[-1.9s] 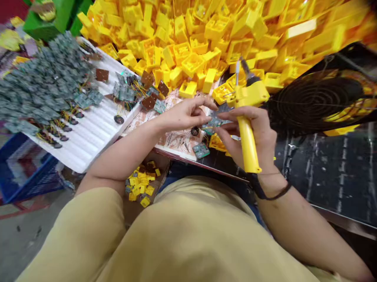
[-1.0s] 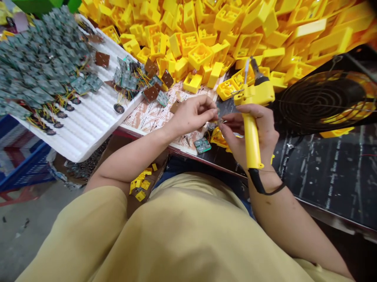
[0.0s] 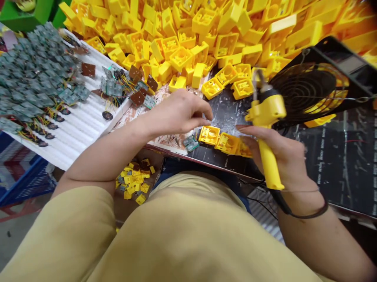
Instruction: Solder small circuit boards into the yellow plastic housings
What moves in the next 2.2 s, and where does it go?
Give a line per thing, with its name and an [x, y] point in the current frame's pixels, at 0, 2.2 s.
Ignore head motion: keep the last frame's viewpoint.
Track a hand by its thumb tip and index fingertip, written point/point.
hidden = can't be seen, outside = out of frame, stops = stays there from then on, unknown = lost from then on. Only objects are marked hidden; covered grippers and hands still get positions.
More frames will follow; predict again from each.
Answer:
yellow soldering gun: [265, 125] [283, 178]
yellow plastic housing: [209, 135] [219, 140]
left hand: [207, 122]/[209, 123] [205, 135]/[204, 139]
right hand: [237, 143]/[238, 130] [270, 188]/[278, 187]

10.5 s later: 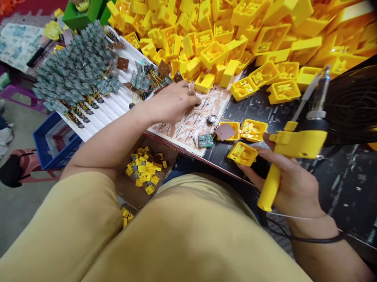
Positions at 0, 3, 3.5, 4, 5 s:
yellow soldering gun: [287, 150] hidden [321, 201] [314, 204] [306, 166]
yellow plastic housing: [230, 131] [233, 127] stops
yellow plastic housing: [243, 154] [232, 150] stops
left hand: [191, 106]/[197, 106] [223, 142]/[216, 146] [224, 138]/[229, 139] [231, 138]/[223, 140] [230, 137]/[220, 139]

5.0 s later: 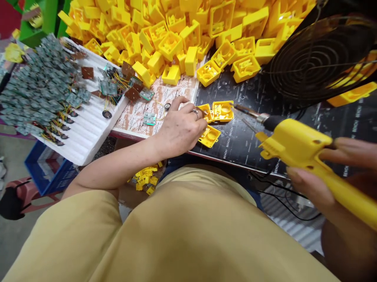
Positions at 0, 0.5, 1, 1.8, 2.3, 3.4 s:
yellow soldering gun: [265, 137] [260, 122] [281, 124] [335, 129] hidden [275, 133]
yellow plastic housing: [204, 113] [198, 115] [172, 140] [134, 177] hidden hidden
yellow plastic housing: [209, 74] [209, 74] [209, 74] [209, 74] hidden [198, 140]
yellow plastic housing: [246, 68] [246, 68] [246, 68] [246, 68] [248, 65] [229, 148]
left hand: [203, 125]/[196, 129] [166, 100]/[169, 102] [159, 113]/[165, 106] [144, 185]/[159, 165] [248, 72]/[253, 51] [191, 143]/[205, 132]

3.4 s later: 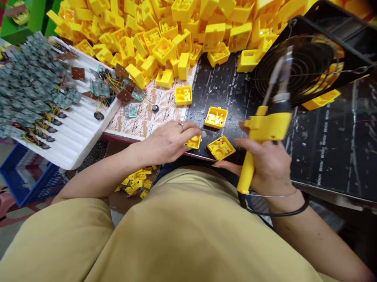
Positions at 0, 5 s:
yellow soldering gun: [261, 133] [259, 151]
yellow plastic housing: [183, 96] [198, 126]
left hand: [186, 144]/[198, 133] [186, 128]/[188, 129]
right hand: [216, 164]/[235, 140] [248, 164]/[258, 138]

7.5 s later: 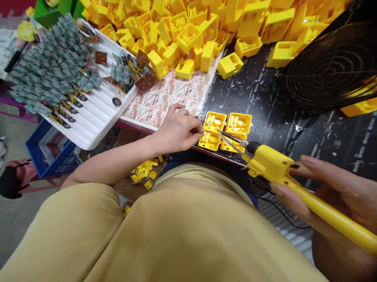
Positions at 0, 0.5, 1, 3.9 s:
yellow soldering gun: [283, 173] [279, 173] [273, 175] hidden
right hand: [270, 185]/[300, 160] [268, 182]/[292, 159] [268, 183]/[275, 177] unknown

